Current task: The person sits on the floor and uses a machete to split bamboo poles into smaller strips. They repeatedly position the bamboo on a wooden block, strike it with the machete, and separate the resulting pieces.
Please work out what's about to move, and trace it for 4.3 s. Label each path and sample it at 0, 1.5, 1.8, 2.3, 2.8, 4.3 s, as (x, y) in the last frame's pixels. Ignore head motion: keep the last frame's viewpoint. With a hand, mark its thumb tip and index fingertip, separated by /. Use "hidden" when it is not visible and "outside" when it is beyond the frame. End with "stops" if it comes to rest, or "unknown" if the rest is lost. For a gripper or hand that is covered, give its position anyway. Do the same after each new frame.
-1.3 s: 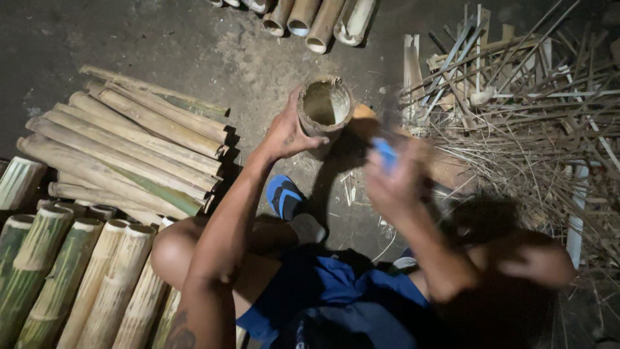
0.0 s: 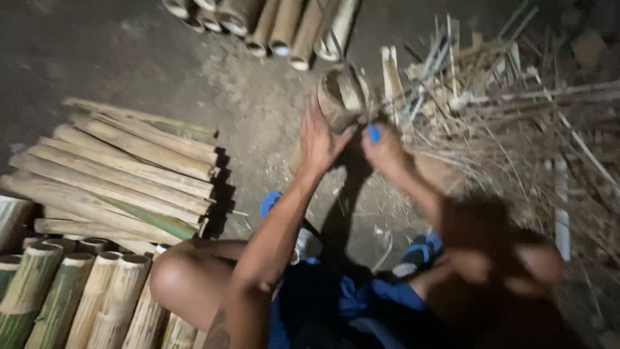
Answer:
machete with blue handle: (356, 89) (305, 102) (316, 89) (346, 91) (333, 113) (336, 90)
hollow bamboo tube: (335, 109) (300, 118) (307, 119) (334, 108) (329, 120) (315, 104)
left hand: (356, 129)/(313, 88) (309, 142)/(279, 86) (310, 137)/(275, 84) (344, 131)/(305, 88) (334, 142)/(301, 95) (306, 133)/(280, 74)
right hand: (366, 127)/(371, 130) (323, 153)/(331, 148) (338, 148)/(344, 140) (356, 139)/(364, 147) (344, 161)/(354, 145) (352, 144)/(361, 133)

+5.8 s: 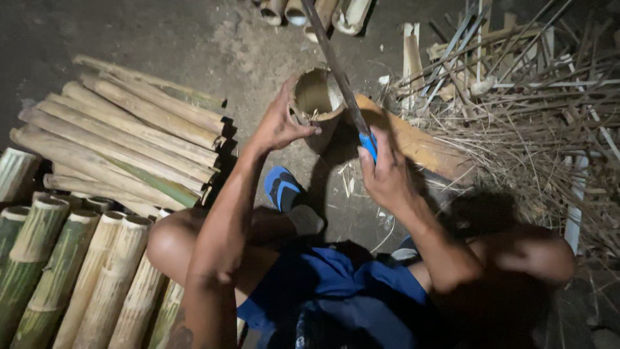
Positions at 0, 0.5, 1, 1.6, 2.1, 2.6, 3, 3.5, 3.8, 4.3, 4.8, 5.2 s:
machete with blue handle: (349, 99) (364, 102) (345, 94) (361, 99) (349, 96) (336, 95) (381, 103) (342, 72) (320, 82) (343, 74) (420, 115) (442, 97)
hollow bamboo tube: (319, 107) (322, 108) (324, 102) (344, 102) (330, 105) (321, 103) (320, 102) (319, 86) (314, 98) (343, 86) (343, 101) (369, 118)
left hand: (319, 133)/(297, 70) (318, 136)/(303, 72) (318, 136)/(298, 68) (352, 128)/(321, 79) (330, 132)/(309, 72) (318, 134)/(308, 69) (315, 133)/(305, 70) (311, 120)/(292, 62) (326, 125)/(282, 69) (346, 111)/(309, 78) (363, 113)/(319, 64) (384, 126)/(348, 75)
right hand: (363, 150)/(370, 127) (373, 153)/(382, 137) (357, 149)/(366, 135) (377, 138)/(381, 143) (360, 155)/(368, 131) (350, 148)/(358, 131) (377, 155)/(383, 141) (355, 136)/(364, 122) (322, 141)/(329, 147) (368, 122)/(383, 105) (390, 147)/(396, 146) (413, 125)/(438, 105)

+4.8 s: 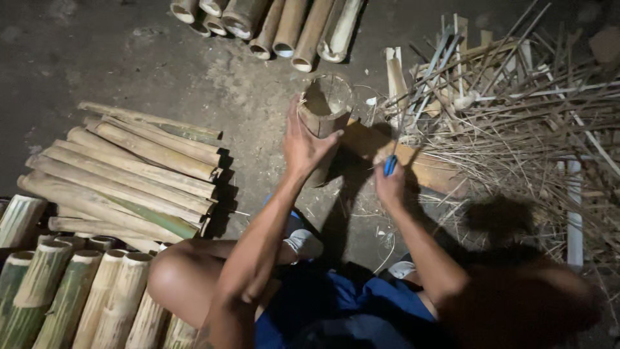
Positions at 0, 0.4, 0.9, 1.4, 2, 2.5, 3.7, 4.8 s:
machete with blue handle: (398, 131) (417, 112) (434, 129) stops
hollow bamboo tube: (324, 124) (350, 138) (353, 155) (352, 151) (355, 156) (341, 159) (352, 163) (350, 164)
bundle of split bamboo strips: hidden hidden hidden hidden hidden (414, 195) (374, 179) (388, 195)
left hand: (343, 134)/(297, 93) (364, 144)/(326, 100) (380, 97)/(386, 68) (373, 94)/(367, 94) (376, 103)/(376, 95) (345, 108)/(348, 94) (372, 109)/(366, 115) (349, 101)/(350, 105)
right hand: (379, 163)/(385, 161) (398, 139)/(419, 119) (338, 134)/(366, 92) (347, 128)/(367, 110) (357, 156)/(378, 147) (498, 172)/(504, 167) (367, 140)/(377, 128) (384, 150)/(407, 129)

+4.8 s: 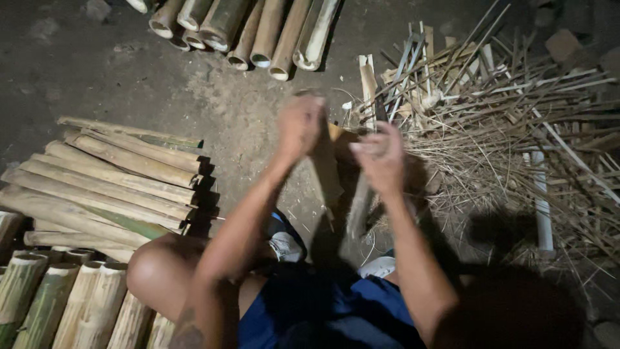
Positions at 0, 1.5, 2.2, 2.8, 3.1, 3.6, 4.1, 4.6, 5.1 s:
hollow bamboo tube: (325, 165) (335, 162) (322, 163) (287, 166) (328, 174) (321, 170) (317, 165) (331, 167) (265, 151)
bundle of split bamboo strips: (363, 194) (360, 188) (356, 191) (402, 194) (357, 197) (348, 190) (340, 193) (353, 192) (342, 213)
left hand: (319, 104)/(322, 108) (341, 99)/(337, 95) (326, 101)/(325, 101) (258, 112)/(254, 115) (348, 106)/(348, 105) (313, 101)/(319, 124) (321, 98)/(325, 118) (346, 92)/(347, 111) (205, 83)/(219, 95)
right hand: (358, 151)/(378, 130) (350, 143)/(366, 119) (350, 170)/(368, 155) (416, 170)/(439, 148) (345, 144)/(355, 111) (332, 147)/(340, 128) (326, 160)/(339, 143) (343, 161)/(356, 140) (324, 204)/(332, 182)

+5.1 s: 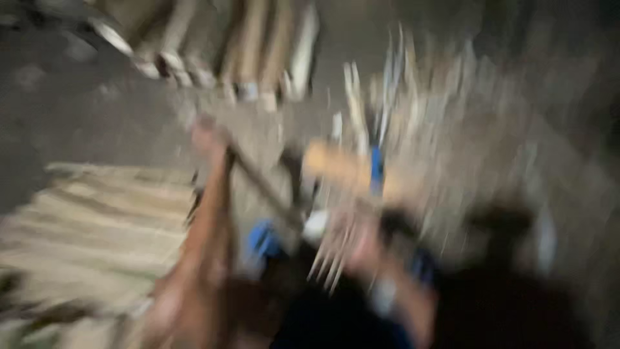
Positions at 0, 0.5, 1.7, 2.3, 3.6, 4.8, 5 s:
machete with blue handle: (374, 145) (374, 145) (374, 145) (374, 145) (374, 134) (404, 188) (415, 187)
hollow bamboo tube: (260, 182) (238, 175) (247, 198) (226, 194) stops
bundle of split bamboo strips: (341, 242) (339, 180) (255, 199) (261, 188) (256, 206) stops
half-split bamboo section: (300, 53) (300, 53) (300, 53) (300, 53) (328, 69) (366, 183) (376, 184)
left hand: (196, 121)/(211, 130) (156, 144)/(177, 147) (248, 156)/(233, 149) (296, 138)/(290, 132) (333, 115)/(328, 106) (362, 185)/(356, 167) (374, 186)/(366, 171)
right hand: (320, 237)/(327, 214) (394, 143)/(407, 132) (275, 143)/(286, 133) (310, 147)/(311, 144) (374, 163)/(386, 151) (392, 203)/(405, 170) (394, 202)/(409, 168)

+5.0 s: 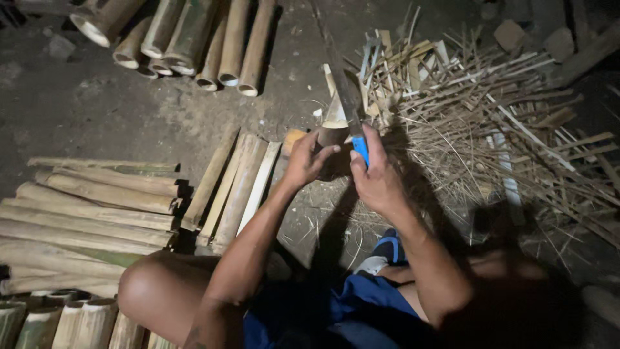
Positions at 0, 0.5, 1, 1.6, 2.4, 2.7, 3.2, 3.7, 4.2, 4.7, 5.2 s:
machete with blue handle: (347, 102) (350, 95) (354, 83) (404, 108) (344, 109) (349, 111) (351, 107) (359, 103) (384, 100) (360, 101) (331, 106)
half-split bamboo section: (334, 134) (342, 113) (333, 105) (351, 103) (318, 138) (315, 133) (323, 121) (337, 112) (362, 124) (310, 116) (305, 125)
left hand: (338, 146)/(330, 133) (338, 146)/(329, 125) (335, 133)/(335, 118) (343, 139)/(329, 113) (317, 149)/(301, 103) (318, 148)/(300, 102) (325, 140)/(302, 102) (336, 137)/(315, 100) (365, 149)/(347, 120) (306, 133)/(287, 85) (305, 139)/(292, 93)
right hand: (353, 152)/(364, 120) (347, 147)/(354, 136) (363, 130)/(374, 120) (394, 156)/(404, 143) (350, 166)/(360, 152) (362, 164)/(368, 155) (347, 140)/(359, 130) (354, 149)/(360, 161) (398, 160)/(402, 155) (366, 159)/(368, 142) (344, 160)/(353, 143)

